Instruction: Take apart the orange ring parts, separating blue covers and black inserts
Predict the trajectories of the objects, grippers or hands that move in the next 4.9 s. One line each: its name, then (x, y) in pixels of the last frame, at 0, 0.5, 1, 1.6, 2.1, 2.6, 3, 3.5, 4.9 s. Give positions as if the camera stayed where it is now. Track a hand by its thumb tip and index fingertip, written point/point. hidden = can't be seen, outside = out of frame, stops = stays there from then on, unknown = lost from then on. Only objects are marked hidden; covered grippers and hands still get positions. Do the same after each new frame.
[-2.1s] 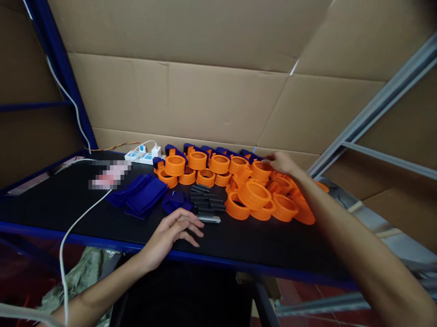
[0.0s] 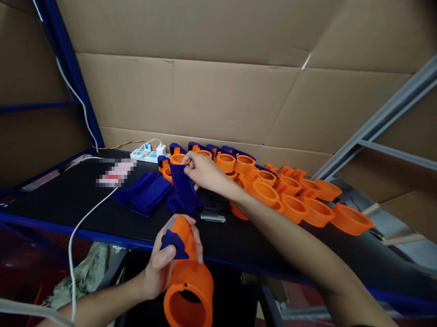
orange ring body: (188, 286) (185, 279) (186, 279) (196, 248) (193, 256) (191, 273) (192, 274) (193, 275) (196, 276)
long blue cover: (183, 188) (156, 186) (153, 191) stops
small blue cap: (173, 243) (171, 227) (174, 227) (175, 202) (181, 199) (188, 180) (181, 189) hidden hidden
black insert: hidden hidden hidden hidden (174, 202) (182, 212) (185, 212) (187, 216) (227, 210)
serrated metal blade: hidden hidden hidden hidden (169, 199) (176, 208) (183, 208) (214, 213) (215, 219)
left hand: (173, 242)/(191, 222) (171, 228)/(186, 213) (175, 226)/(188, 212) (167, 201)/(180, 200) (173, 201)/(179, 210) (180, 207)/(186, 213) (189, 211)/(193, 213) (191, 213)/(196, 213) (197, 217)/(198, 216)
right hand: (188, 169)/(183, 164) (171, 174)/(167, 175) (165, 181)/(159, 183) (180, 205)/(173, 194) (197, 202)/(185, 190) (193, 180)/(190, 180) (190, 189)/(181, 191) (221, 208)/(220, 213) (238, 211)/(235, 207)

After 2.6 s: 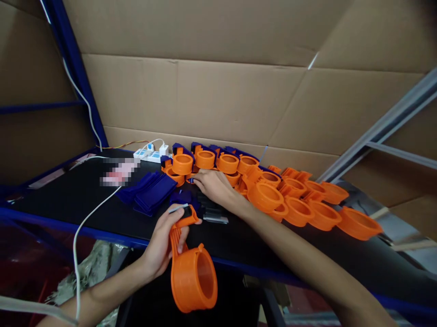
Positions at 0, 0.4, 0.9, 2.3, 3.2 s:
orange ring body: (193, 274) (193, 276) (195, 276) (198, 278) (206, 265)
small blue cap: (190, 181) (183, 189) hidden hidden hidden
black insert: (184, 213) (187, 213) (189, 216) (229, 212) (224, 211)
serrated metal blade: (178, 209) (185, 209) (216, 214) (217, 220) (217, 220)
left hand: (183, 207)/(188, 214) (191, 212)/(195, 214) (194, 214)/(198, 214) (199, 218)/(199, 217) (186, 209)/(195, 208)
right hand: (195, 180)/(192, 181) (193, 189)/(183, 191) (223, 210)/(222, 214) (240, 212)/(237, 209) (212, 288)/(204, 231)

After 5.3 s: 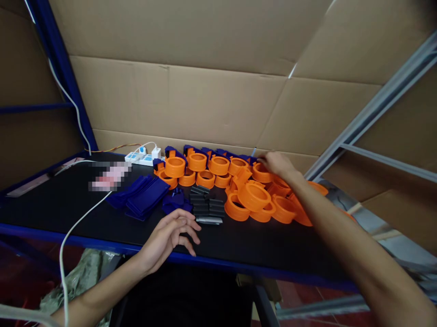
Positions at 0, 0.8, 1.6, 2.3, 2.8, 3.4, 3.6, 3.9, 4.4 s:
orange ring body: hidden (198, 254) (206, 269) (192, 286) (195, 253) (198, 262) (196, 268) (194, 280) (191, 282)
long blue cover: hidden (188, 216) (202, 215) (148, 191) (146, 195) stops
small blue cap: hidden (170, 215) (167, 219) (170, 229) (170, 212) (178, 204) (176, 196) (189, 181) (178, 189)
serrated metal blade: hidden hidden hidden hidden hidden (168, 204) (170, 207) (173, 213) (179, 212)
left hand: (187, 219)/(195, 219) (168, 215)/(178, 201) (171, 224)/(179, 206) (171, 224)/(186, 219) (161, 204)/(180, 203) (172, 206)/(178, 217) unknown

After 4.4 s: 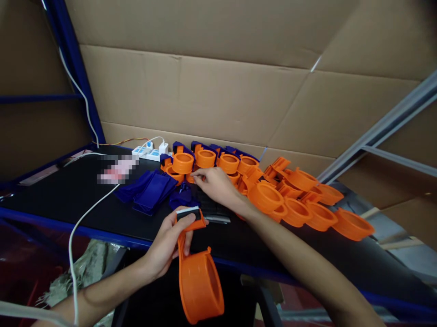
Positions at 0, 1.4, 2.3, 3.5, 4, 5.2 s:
orange ring body: (200, 282) (196, 286) (207, 263) hidden hidden hidden
black insert: (189, 214) (195, 222) hidden hidden hidden hidden
serrated metal blade: (187, 210) hidden hidden (220, 219) (220, 219) hidden
orange ring body: (249, 165) (249, 165) (249, 165) (249, 165) (252, 161) (215, 273)
long blue cover: hidden (247, 154) (247, 154) (247, 154) (245, 150) (205, 221)
small blue cap: hidden (234, 150) (234, 150) (234, 150) (235, 149) (192, 219)
left hand: (195, 214)/(198, 217) (203, 218)/(202, 219) (186, 211)/(193, 210) (198, 219)/(206, 217) (200, 221)/(208, 222) (197, 217)/(193, 213)
right hand: (194, 178)/(190, 179) (210, 229)/(201, 219) (221, 254)/(211, 219) (267, 161)/(261, 159) (248, 149)/(249, 151) (221, 235)/(203, 219)

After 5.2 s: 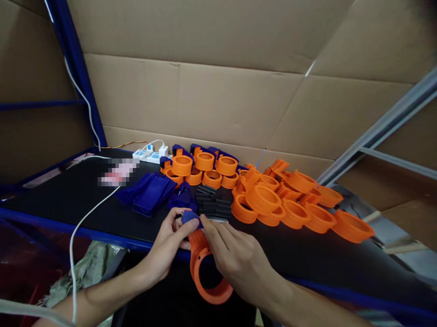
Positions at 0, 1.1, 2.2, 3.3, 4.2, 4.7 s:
orange ring body: (210, 271) (181, 282) (207, 265) (203, 259) (192, 278) (191, 279)
long blue cover: (201, 221) hidden (152, 193) stops
small blue cap: (189, 219) (170, 224) (186, 211) (185, 204) (191, 188) (188, 192)
black insert: hidden hidden hidden (176, 208) (182, 215) (184, 216)
serrated metal blade: hidden hidden hidden (173, 204) (177, 211) (181, 212)
left hand: (195, 218)/(191, 214) (174, 220)/(185, 212) (180, 206)/(187, 211) (180, 203)/(182, 212) (183, 210)/(183, 218) (187, 213)/(188, 215)

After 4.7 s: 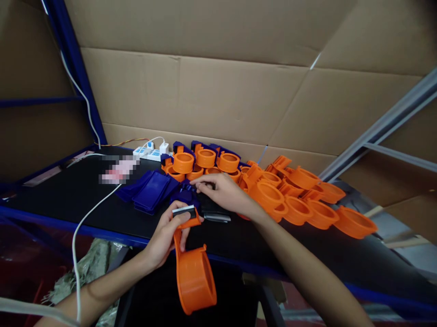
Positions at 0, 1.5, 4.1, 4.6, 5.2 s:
orange ring body: (195, 276) (192, 277) (276, 165) (279, 170) hidden
black insert: (186, 213) (230, 193) hidden hidden hidden
serrated metal blade: (183, 209) (219, 217) stops
left hand: (189, 211)/(190, 212) (198, 215)/(194, 213) (200, 221)/(206, 223) (202, 223)/(206, 227) (202, 222)/(206, 229)
right hand: (197, 186)/(190, 186) (234, 199)/(228, 192) (276, 160)/(276, 158) (277, 161)/(278, 158) (241, 162)/(243, 159)

